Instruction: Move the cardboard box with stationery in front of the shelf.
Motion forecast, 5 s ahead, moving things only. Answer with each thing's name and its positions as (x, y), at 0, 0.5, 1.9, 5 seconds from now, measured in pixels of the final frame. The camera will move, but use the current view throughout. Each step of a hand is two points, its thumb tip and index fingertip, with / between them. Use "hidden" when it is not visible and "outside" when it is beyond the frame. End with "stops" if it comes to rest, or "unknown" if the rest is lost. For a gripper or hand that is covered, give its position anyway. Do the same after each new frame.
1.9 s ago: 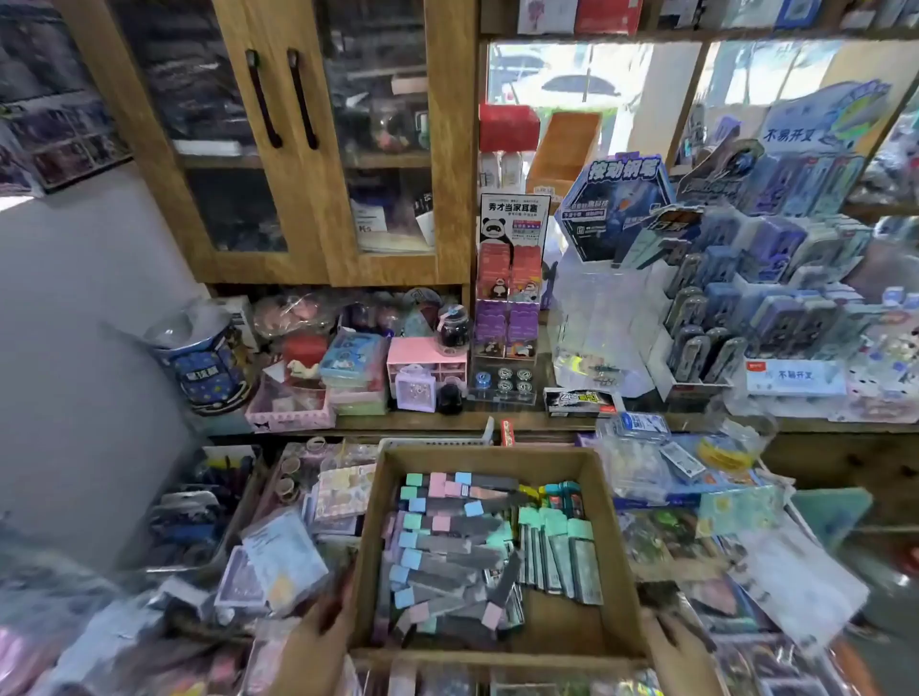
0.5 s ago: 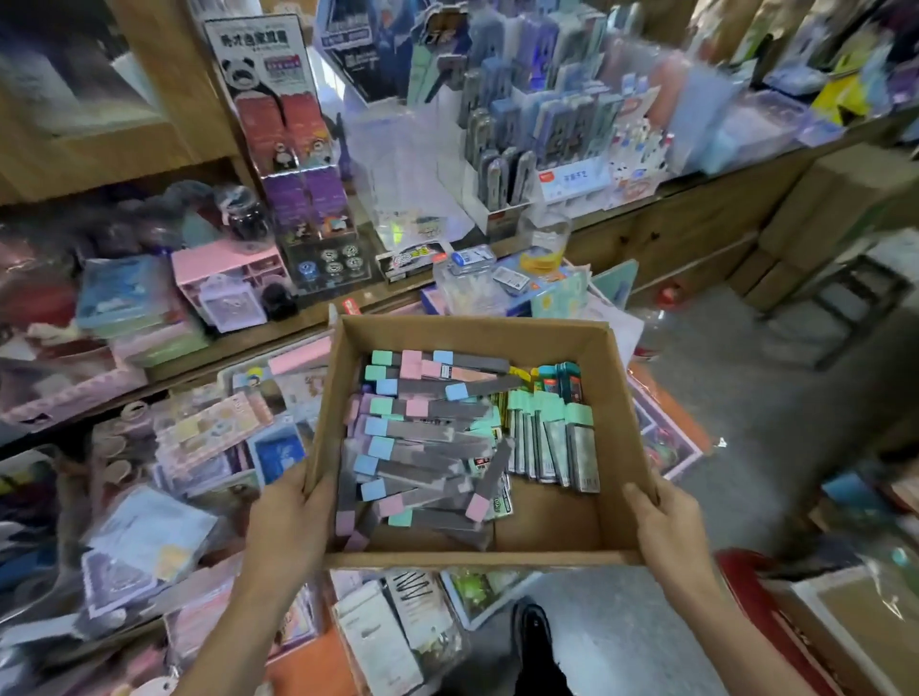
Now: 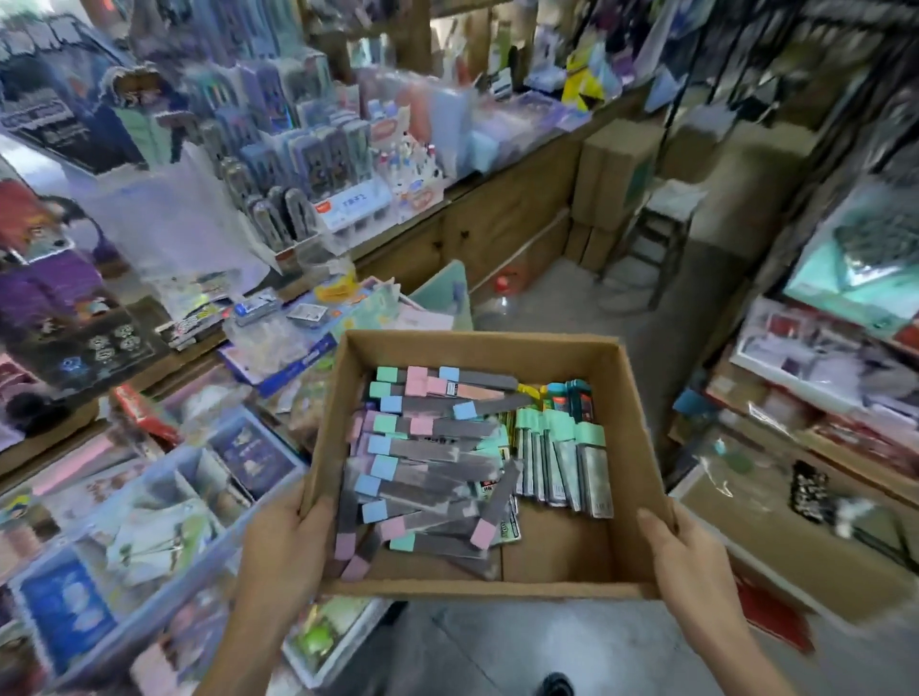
cardboard box of stationery: (485, 464) (688, 397) (703, 160) (644, 124)
left hand: (325, 501)/(339, 519) (547, 407)/(560, 423) (626, 160)/(632, 161) unknown
right hand: (642, 509)/(628, 512) (832, 457)/(824, 468) (778, 190)/(771, 192) (673, 107)/(668, 110)

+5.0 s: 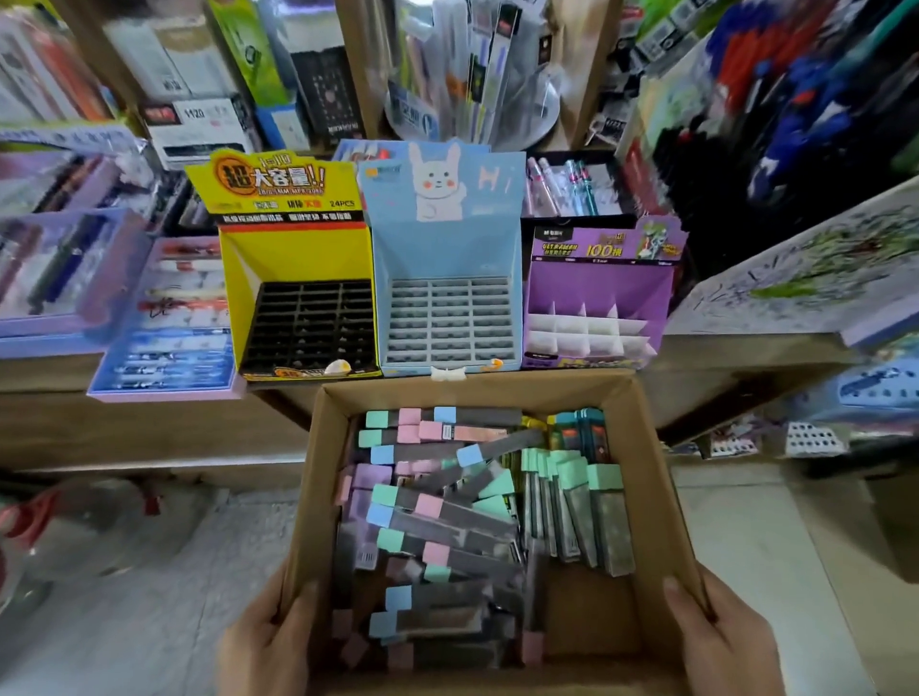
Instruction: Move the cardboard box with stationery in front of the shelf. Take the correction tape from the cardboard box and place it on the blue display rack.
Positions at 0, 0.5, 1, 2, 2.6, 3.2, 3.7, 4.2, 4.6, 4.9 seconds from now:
cardboard box of stationery: (485, 534) (473, 549) (456, 569) (442, 579) stops
blue-capped slim case: (477, 416) (477, 416) (477, 416) (477, 416) (457, 417) (437, 427) (447, 450) (448, 450) (451, 433) (465, 408)
pink-capped slim case: (471, 433) (471, 433) (471, 433) (471, 433) (454, 432) (439, 440) (421, 450) (424, 444) (426, 428) (447, 395)
blue-capped slim case: (500, 446) (500, 446) (500, 446) (489, 443) (476, 444) (444, 456) (432, 464) (433, 456) (433, 443) (447, 440)

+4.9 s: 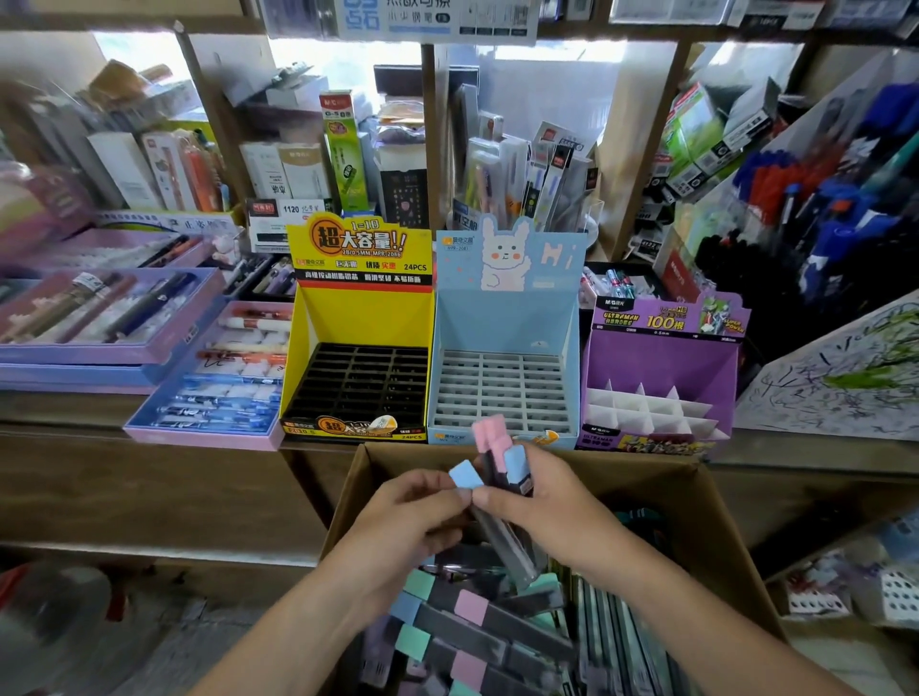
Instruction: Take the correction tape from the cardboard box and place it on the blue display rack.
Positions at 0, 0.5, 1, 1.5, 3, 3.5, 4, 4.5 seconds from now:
blue-capped slim case: (520, 478) (499, 510) (492, 487) (493, 446) (452, 326) stops
pink-capped slim case: (501, 459) (499, 432) (489, 424) (447, 453) (407, 440) (406, 439) (413, 440) (489, 344)
pink-capped slim case: (491, 433) (497, 415) (483, 402) (443, 387) (383, 406) (382, 406) (386, 405) (387, 413)
blue-capped slim case: (491, 522) (462, 493) (450, 481) (415, 455) (365, 445) stops
pink-capped slim case: (481, 439) (485, 425) (470, 411) (429, 389) (360, 384) stops
left hand: (469, 502)/(467, 496) (486, 481)/(501, 448) (478, 464)/(503, 455) (449, 450)/(470, 448) (404, 441)/(417, 428) (402, 440)/(419, 431) (404, 442)/(420, 432) (400, 443)/(414, 443)
right hand: (473, 491)/(474, 467) (473, 456)/(453, 445) (470, 443)/(453, 438) (471, 417)/(470, 421) (461, 324)/(461, 322) (472, 333)/(471, 326) (422, 408)/(424, 403) (504, 325)/(502, 318)

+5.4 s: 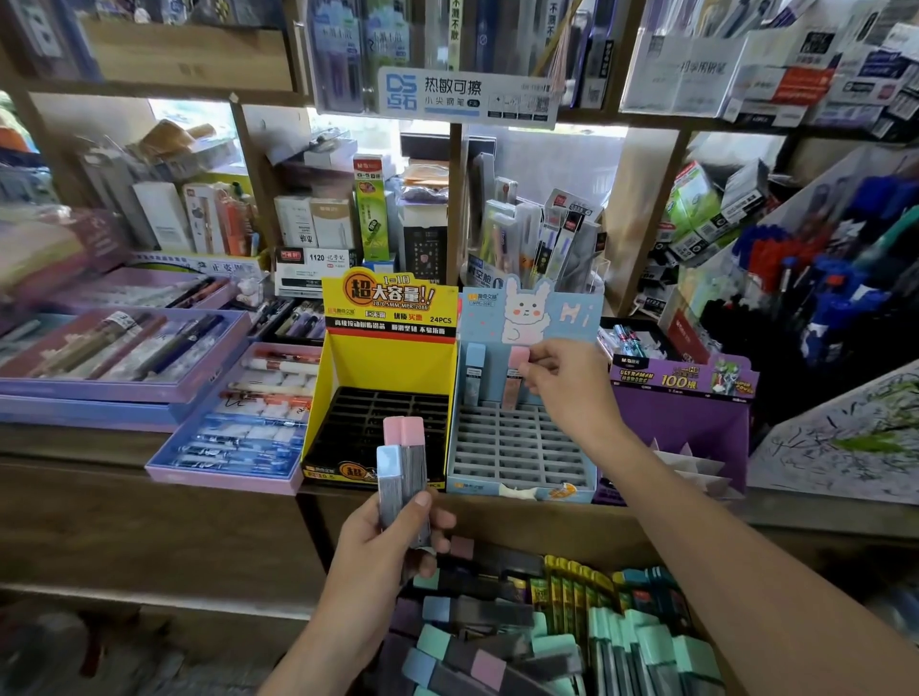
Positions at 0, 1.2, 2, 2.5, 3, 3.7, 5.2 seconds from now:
pink-capped slim case: (415, 465) (437, 468) (542, 379) (535, 375) (534, 378) hidden (532, 383)
blue-capped slim case: (391, 495) (406, 500) (398, 499) (400, 510) (402, 508) (418, 508) (499, 365)
pink-capped slim case: (393, 435) (424, 464) (407, 448) (398, 443) (399, 443) (402, 467) (403, 483)
left hand: (426, 495)/(436, 493) (443, 507)/(454, 498) (433, 502)/(433, 515) (406, 500)/(437, 506) (409, 496)/(438, 500) (426, 497)/(439, 496) (394, 484)/(432, 491)
right hand: (527, 368)/(519, 363) (435, 424)/(453, 448) (555, 348)/(557, 353) (542, 349)/(541, 347) (540, 358)/(539, 347) (514, 384)/(512, 387) (511, 336)/(507, 328)

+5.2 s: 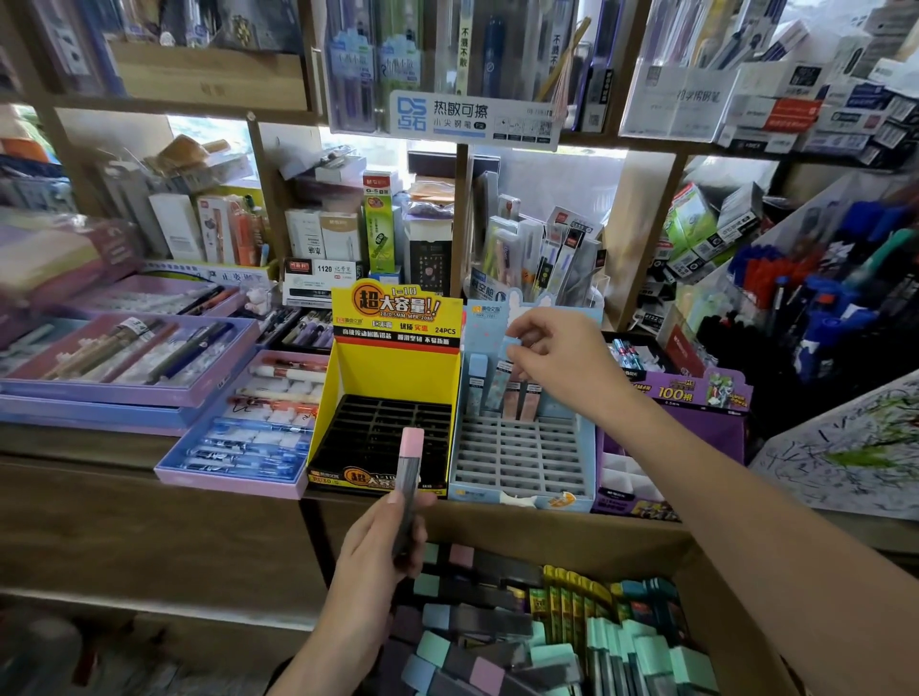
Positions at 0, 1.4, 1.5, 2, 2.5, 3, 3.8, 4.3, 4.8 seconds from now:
pink-capped slim case: (406, 488) (425, 480) (432, 471) (495, 422) (526, 386) (531, 392) (532, 400) stops
left hand: (398, 488)/(434, 496) (436, 503)/(439, 506) (439, 494)/(447, 498) (490, 428)/(503, 446) (518, 396)/(534, 404) (520, 401)/(536, 411) (524, 408)/(520, 405) (513, 425)/(515, 407) (473, 644)/(473, 603)
right hand: (514, 347)/(509, 339) (539, 420)/(528, 409) (552, 474)/(541, 464) (590, 613)/(581, 587) (590, 609)/(582, 583) (588, 608)/(582, 585) (587, 609)/(580, 585) (586, 599)/(576, 575) (519, 689)/(515, 653)

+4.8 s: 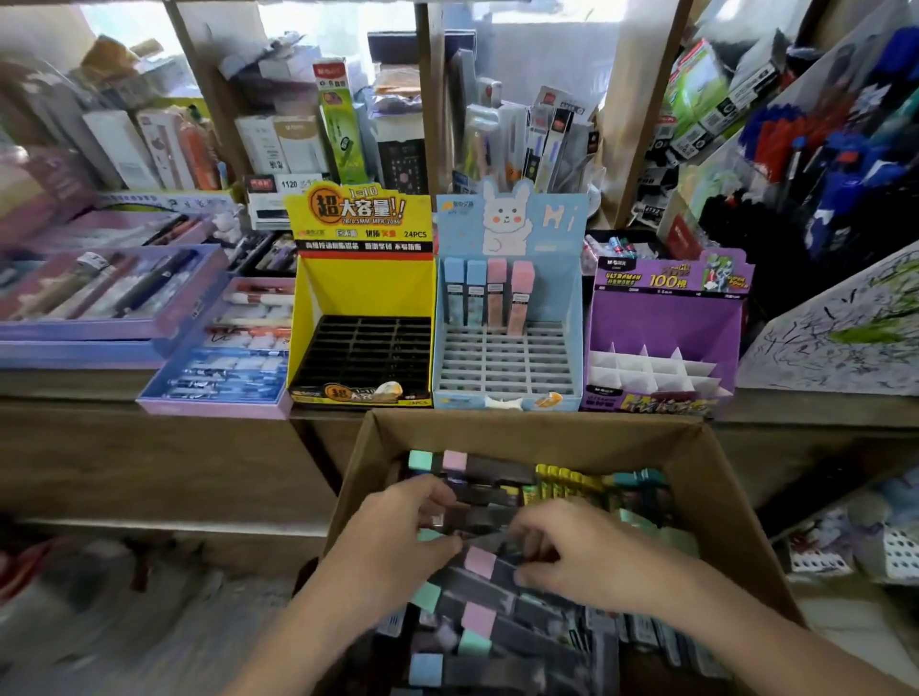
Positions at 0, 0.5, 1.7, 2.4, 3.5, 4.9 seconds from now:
pink-capped slim case: (505, 574) (498, 569) (500, 539) (516, 429) (493, 290) (490, 280)
bunch of blue- and green-capped slim cases: hidden (447, 567) (458, 506) (394, 452) stops
left hand: (460, 535)/(460, 500) (454, 593)/(442, 509) (459, 478)/(480, 476) (404, 432)/(420, 437) (402, 429)/(420, 444) (384, 426)/(417, 439)
right hand: (508, 570)/(506, 541) (472, 626)/(477, 540) (460, 517)/(434, 514) (510, 385)/(498, 372) (497, 255)/(498, 251) (451, 336)/(446, 337)

